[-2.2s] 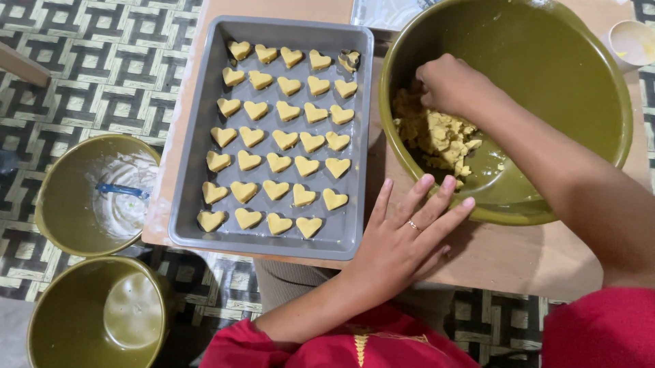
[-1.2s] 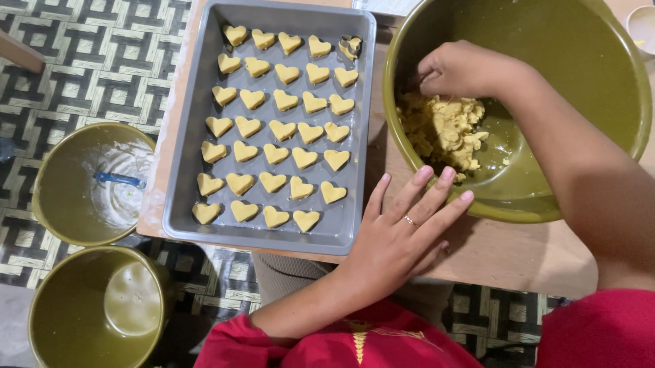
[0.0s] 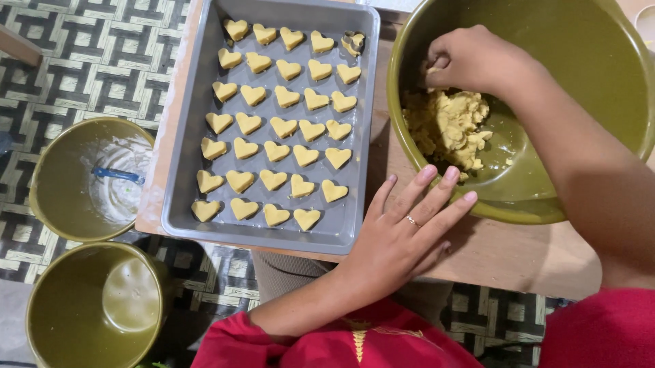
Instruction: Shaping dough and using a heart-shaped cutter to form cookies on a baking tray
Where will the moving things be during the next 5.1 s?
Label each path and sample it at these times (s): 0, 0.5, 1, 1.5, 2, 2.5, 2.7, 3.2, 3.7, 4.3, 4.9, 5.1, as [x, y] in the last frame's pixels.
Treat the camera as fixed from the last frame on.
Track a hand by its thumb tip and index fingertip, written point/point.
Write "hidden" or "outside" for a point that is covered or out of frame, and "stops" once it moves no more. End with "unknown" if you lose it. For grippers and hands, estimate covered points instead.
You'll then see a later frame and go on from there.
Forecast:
small piece of yellow cookie dough: [437, 70] [444, 76] [441, 82] [446, 72] [442, 76] [439, 80] [438, 77] [441, 88] [436, 80] [479, 36] [483, 39] [495, 12]
right hand: [430, 82]/[443, 82] [445, 90]/[434, 62] [440, 92]/[435, 79] [442, 73]/[443, 67] [431, 96]/[442, 82] [440, 95]/[442, 82] [443, 90]/[441, 76] [458, 93]/[432, 72] [438, 91]/[436, 82] [457, 30]/[472, 38] [457, 21]/[460, 33] outside/[504, 11]

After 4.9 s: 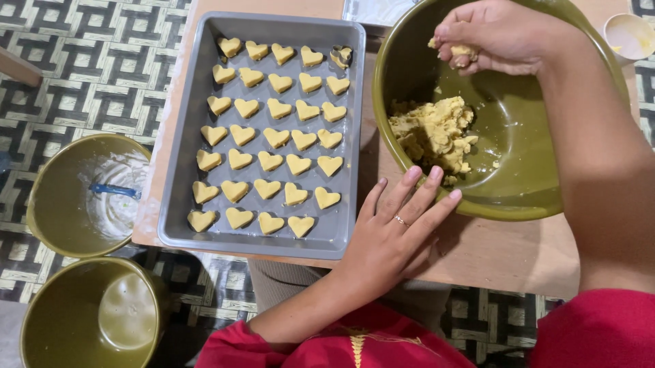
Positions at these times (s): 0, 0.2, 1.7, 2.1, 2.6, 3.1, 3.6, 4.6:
small piece of yellow cookie dough: [461, 48] [469, 23] [478, 28] [475, 37] [463, 21] [479, 11] [481, 10] [485, 7]
right hand: [435, 32]/[439, 44] outside/[476, 23] outside/[440, 32] [443, 11]/[446, 27] outside/[446, 17] outside/[460, 12] outside/[485, 13] outside/[467, 4]

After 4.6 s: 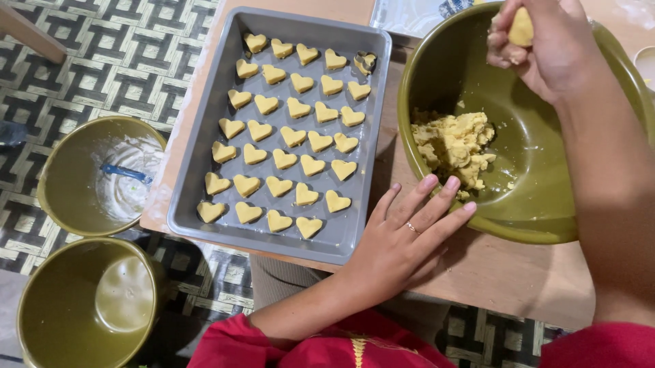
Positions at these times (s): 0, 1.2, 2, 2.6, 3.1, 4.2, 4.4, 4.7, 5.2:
small piece of yellow cookie dough: [521, 28] [480, 41] [473, 37] [500, 29] [500, 21] [506, 20] [509, 20] [506, 21] [506, 15]
left hand: [446, 238]/[470, 207] [445, 239]/[471, 208] [445, 241]/[470, 209] [445, 239]/[471, 208] [443, 248]/[445, 233] [505, 37]/outside [502, 38]/outside [503, 43]/outside [502, 36]/outside
right hand: outside/[503, 23] [472, 27]/[455, 36] [473, 28]/[452, 30] [481, 12]/[476, 26] outside/[473, 18] outside/[493, 11] outside/[494, 15] outside/[494, 15] outside/[481, 12]

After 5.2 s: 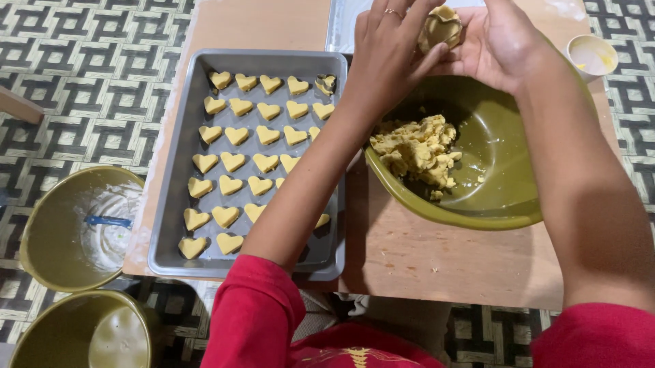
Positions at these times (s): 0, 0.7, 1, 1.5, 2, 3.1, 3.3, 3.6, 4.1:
left hand: [441, 48]/[436, 2] [438, 52]/[435, 15] [439, 50]/[432, 17] [448, 36]/[446, 10] [443, 35]/[439, 18] [435, 40]/[433, 22] [434, 42]/[428, 26] [433, 47]/[422, 29] [426, 45]/[414, 33]
right hand: outside/[418, 30] outside/[416, 15] outside/[418, 19] outside/[421, 24] outside/[424, 17] outside/[422, 17] outside/[425, 21] [456, 1]/[427, 19] [448, 5]/[427, 14]

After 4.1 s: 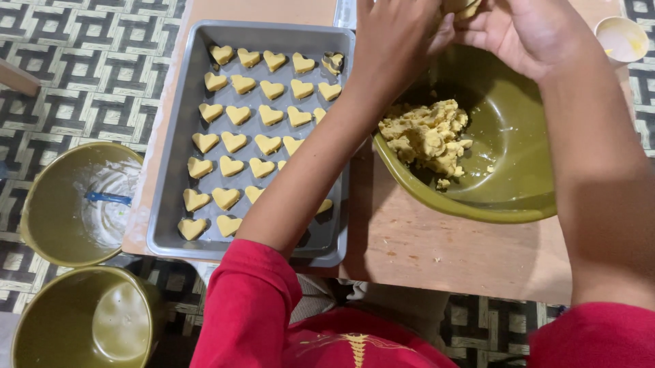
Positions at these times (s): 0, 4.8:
left hand: [444, 20]/[433, 6] [427, 24]/[430, 12]
right hand: outside [428, 20]/[429, 8]

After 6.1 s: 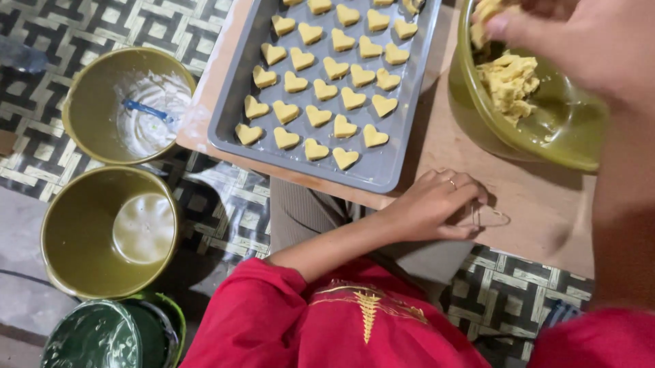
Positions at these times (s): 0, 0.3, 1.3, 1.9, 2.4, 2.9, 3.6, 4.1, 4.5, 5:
small piece of yellow cookie dough: [489, 18] [370, 138] [370, 164] [369, 164] [368, 164] [370, 166] [369, 169] [372, 169] [372, 169] hidden
metal heart-shaped cookie cutter: [489, 216] [481, 213] hidden hidden hidden [470, 214] [473, 216] [475, 217] [475, 217] hidden
left hand: [475, 231]/[483, 201] [469, 232]/[475, 201] [463, 231]/[464, 201] [462, 230]/[460, 202] [461, 230]/[463, 200] [463, 231]/[467, 197] [461, 231]/[463, 200] [462, 232]/[471, 201] [462, 231]/[471, 200] [459, 227]/[453, 215]
right hand: [485, 24]/[496, 15] [376, 144]/[366, 133] [365, 157]/[369, 155] [365, 155]/[370, 155] [364, 154]/[367, 154] [361, 155]/[368, 156] [357, 153]/[375, 156] [417, 99]/[416, 105] unknown

